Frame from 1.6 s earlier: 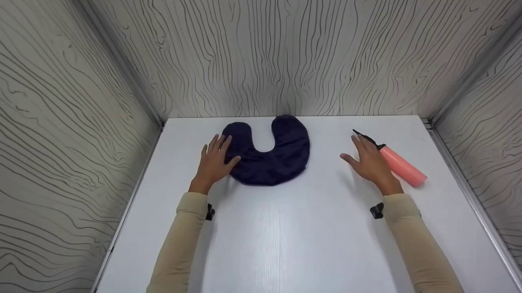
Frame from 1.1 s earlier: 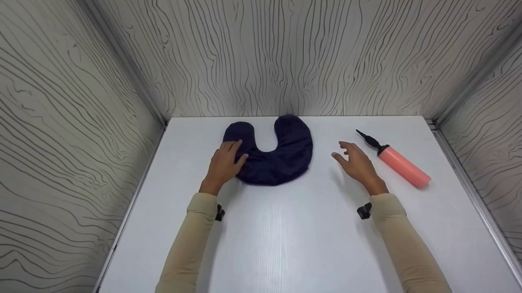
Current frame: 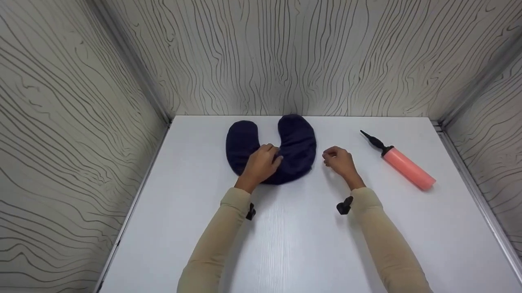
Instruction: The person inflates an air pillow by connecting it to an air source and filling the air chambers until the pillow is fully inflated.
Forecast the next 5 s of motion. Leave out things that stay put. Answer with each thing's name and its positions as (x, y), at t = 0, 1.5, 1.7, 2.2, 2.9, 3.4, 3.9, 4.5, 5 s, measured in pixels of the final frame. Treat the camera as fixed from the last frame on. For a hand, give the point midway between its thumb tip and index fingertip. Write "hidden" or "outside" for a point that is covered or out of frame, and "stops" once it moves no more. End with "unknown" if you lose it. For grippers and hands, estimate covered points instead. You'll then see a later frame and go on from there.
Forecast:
left hand: (287, 160) (309, 173) (311, 174) (313, 178) (306, 176) (305, 175) (306, 176) (306, 179) (307, 180)
right hand: (330, 161) (319, 160) (318, 161) (317, 164) (313, 166) stops

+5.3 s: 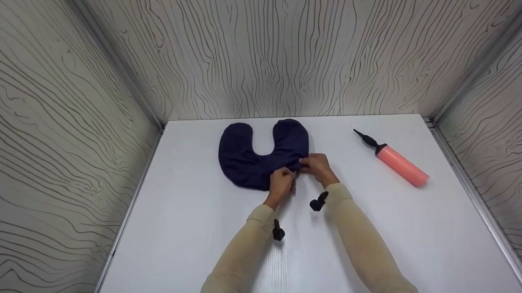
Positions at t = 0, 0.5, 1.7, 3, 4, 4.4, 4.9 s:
left hand: (301, 183) (298, 186) (297, 184) (290, 188) (278, 190) (271, 189) (266, 189)

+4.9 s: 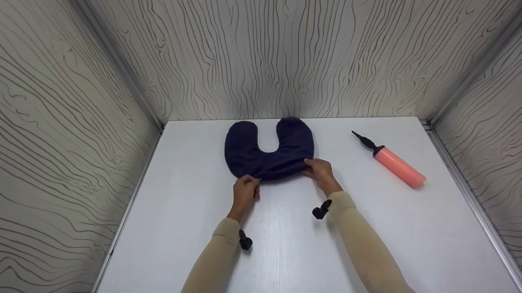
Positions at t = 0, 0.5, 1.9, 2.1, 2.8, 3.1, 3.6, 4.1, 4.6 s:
left hand: (265, 189) (265, 189) (263, 189) (259, 189) (252, 188) (249, 187) stops
right hand: (312, 167) (309, 169) (302, 177) stops

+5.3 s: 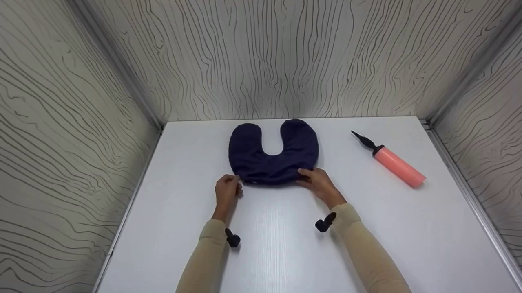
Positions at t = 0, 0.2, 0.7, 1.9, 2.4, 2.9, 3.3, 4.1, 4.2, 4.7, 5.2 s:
navy U-shaped inflatable neck pillow: (273, 168) (274, 168) (274, 168) (272, 170) (267, 173) (271, 178) stops
left hand: (246, 185) (247, 183) (263, 180) (274, 188) (280, 193) (289, 194) (291, 193) (283, 180) (283, 179) (278, 178) (268, 179)
right hand: (305, 176) (305, 177) (306, 181) (309, 178) (306, 173) (301, 168) (299, 166) (298, 173) (298, 173) (299, 173) (302, 175)

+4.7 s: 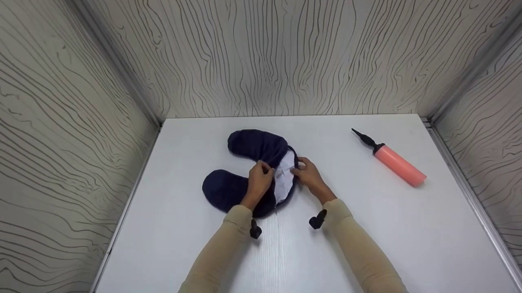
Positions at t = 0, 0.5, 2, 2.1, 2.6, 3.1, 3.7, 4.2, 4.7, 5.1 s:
left hand: (278, 176) (268, 177) (289, 181) stops
right hand: (299, 171) (302, 173) (291, 181) (291, 182) (290, 183) (289, 181) stops

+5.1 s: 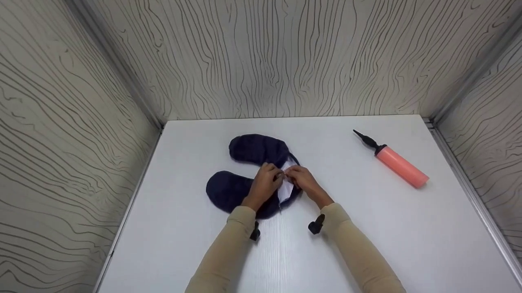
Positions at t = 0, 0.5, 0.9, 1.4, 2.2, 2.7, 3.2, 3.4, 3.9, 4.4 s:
pink hand pump with black nozzle: (396, 162) (396, 162) (396, 162) (396, 162) (396, 162) (396, 162) (396, 162) (396, 161) (391, 168) (387, 171)
right hand: (292, 180) (293, 180) (297, 177) (329, 162) (378, 152) (389, 152) (384, 153) (383, 157) (384, 162) (384, 164)

